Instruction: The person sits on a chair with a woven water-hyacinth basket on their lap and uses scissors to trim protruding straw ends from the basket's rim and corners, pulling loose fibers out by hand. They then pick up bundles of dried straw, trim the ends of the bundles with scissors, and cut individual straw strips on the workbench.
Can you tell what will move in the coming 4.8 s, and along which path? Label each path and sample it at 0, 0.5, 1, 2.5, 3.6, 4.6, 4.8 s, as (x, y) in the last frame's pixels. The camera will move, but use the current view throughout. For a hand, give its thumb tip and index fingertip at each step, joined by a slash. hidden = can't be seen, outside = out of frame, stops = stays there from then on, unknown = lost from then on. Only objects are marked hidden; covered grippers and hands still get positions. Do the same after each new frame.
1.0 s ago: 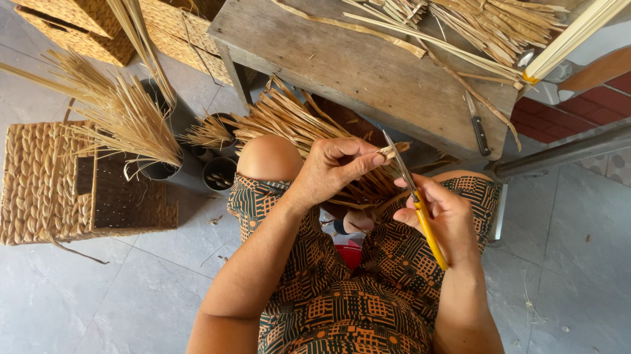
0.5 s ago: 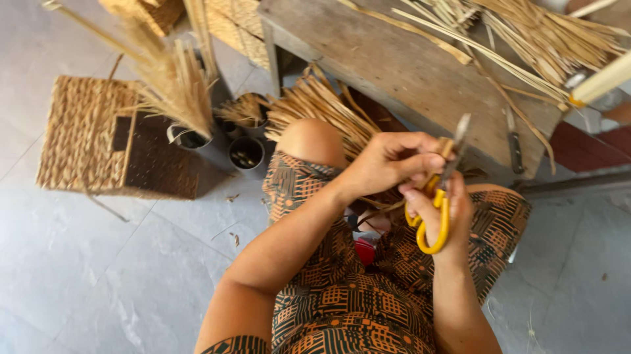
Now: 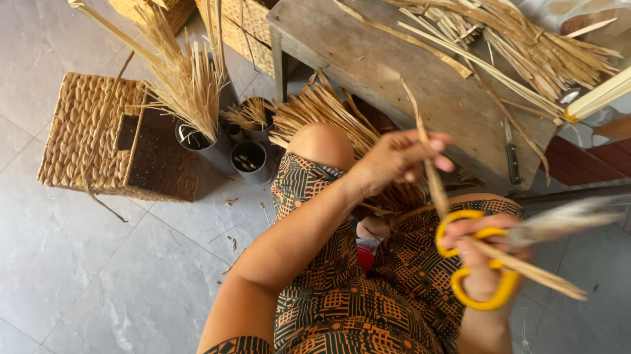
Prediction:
yellow-handled scissors: (513, 239) (472, 230) (455, 202) (430, 119) (280, 156) hidden hidden
dried straw strip: (439, 197) (372, 210) (390, 176) (365, 57) stops
left hand: (435, 145)/(448, 143) (406, 148)/(410, 143) (402, 179)/(397, 173) (418, 143)/(408, 109) (251, 177)/(269, 168) (251, 159)/(250, 162) (257, 160)/(250, 164)
right hand: (461, 239)/(475, 230) (456, 227)/(467, 202) (430, 205)/(444, 180) (426, 119)/(425, 111) (392, 163)/(394, 138) (404, 183)/(405, 171) (413, 139)/(411, 137)

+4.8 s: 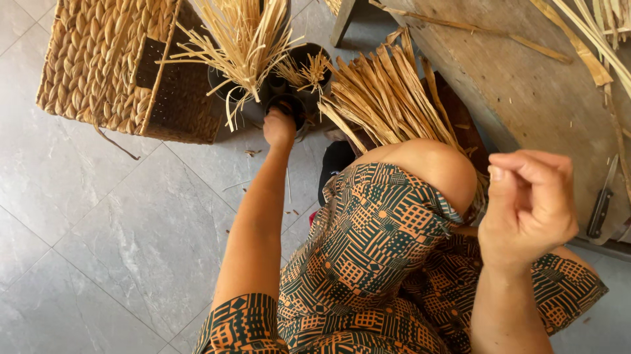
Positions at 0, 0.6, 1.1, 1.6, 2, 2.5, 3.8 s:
grey-handled metal scissors: hidden hidden hidden (245, 123) (437, 216) (439, 204) (463, 254)
left hand: (287, 107)/(278, 110) (291, 97)/(281, 110) (284, 117)/(276, 114) (237, 173)/(224, 169) (407, 280)/(422, 275) (406, 93)/(383, 89) (389, 198)/(403, 188)
right hand: (495, 164)/(495, 162) (423, 214)/(437, 200) (398, 176)/(403, 176) (373, 175)/(367, 169) (422, 233)/(423, 199) (428, 216)/(435, 195) (443, 285)/(470, 230)

